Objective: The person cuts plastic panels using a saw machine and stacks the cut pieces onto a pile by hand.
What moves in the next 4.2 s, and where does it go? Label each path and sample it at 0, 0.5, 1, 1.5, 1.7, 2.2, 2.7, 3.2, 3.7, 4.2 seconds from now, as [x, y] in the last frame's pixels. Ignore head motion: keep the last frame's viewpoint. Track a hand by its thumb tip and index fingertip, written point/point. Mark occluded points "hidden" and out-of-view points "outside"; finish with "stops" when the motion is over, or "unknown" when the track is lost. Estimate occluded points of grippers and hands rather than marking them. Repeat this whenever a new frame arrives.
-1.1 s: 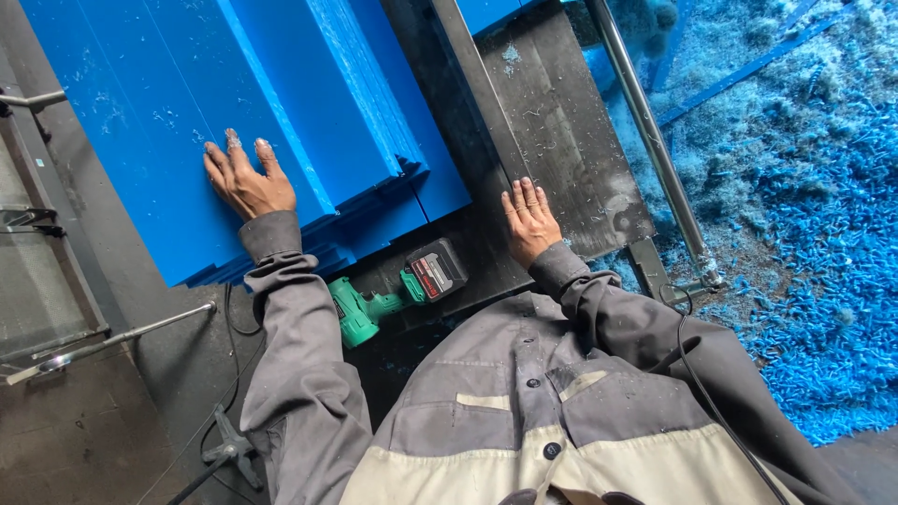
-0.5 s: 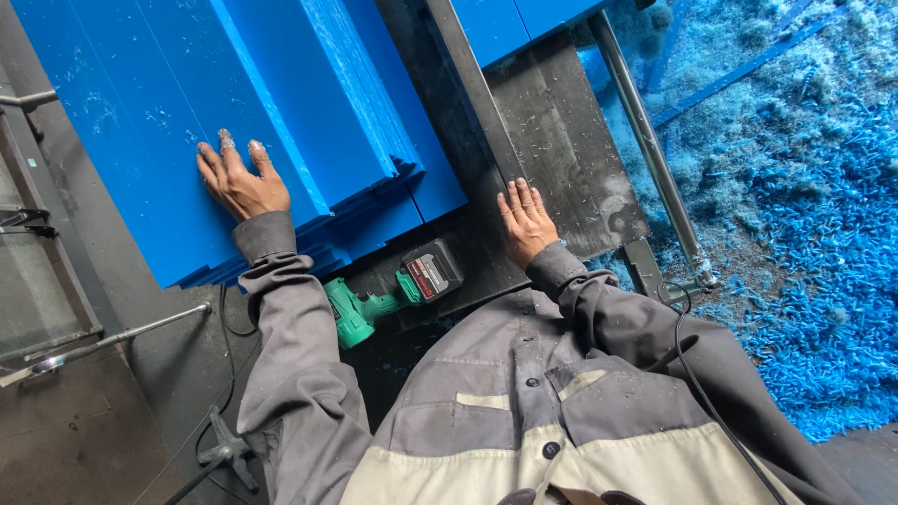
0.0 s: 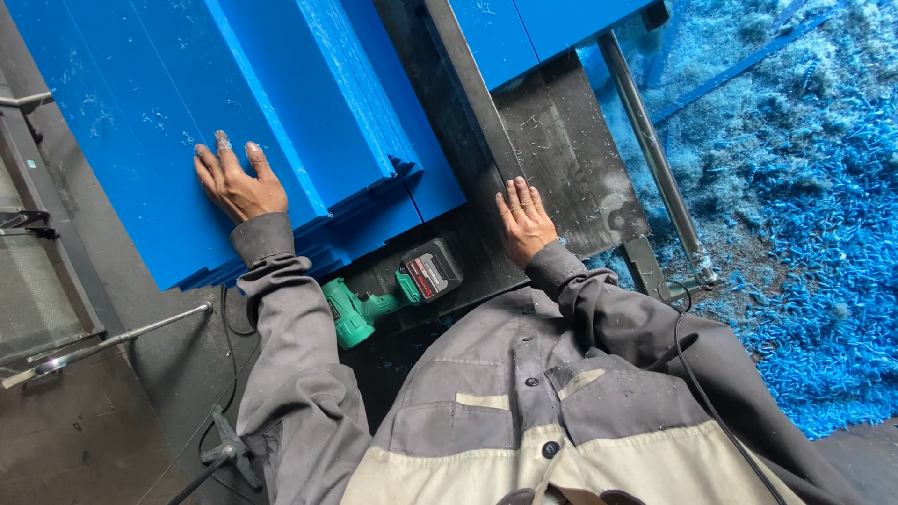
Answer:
narrow blue plastic strip: [494, 38] [494, 38] [494, 38] [494, 38] [494, 38] [542, 94] [570, 90] [644, 62] [629, 142] [600, 227]
right hand: [506, 221]/[500, 192] [505, 224]/[500, 193] [502, 226]/[499, 194] [503, 221]/[499, 191] [501, 219]/[499, 189] [554, 171]/[544, 145] [573, 212]/[571, 182] [609, 245]/[602, 214] [644, 296]/[667, 305] [687, 364]/[700, 368]

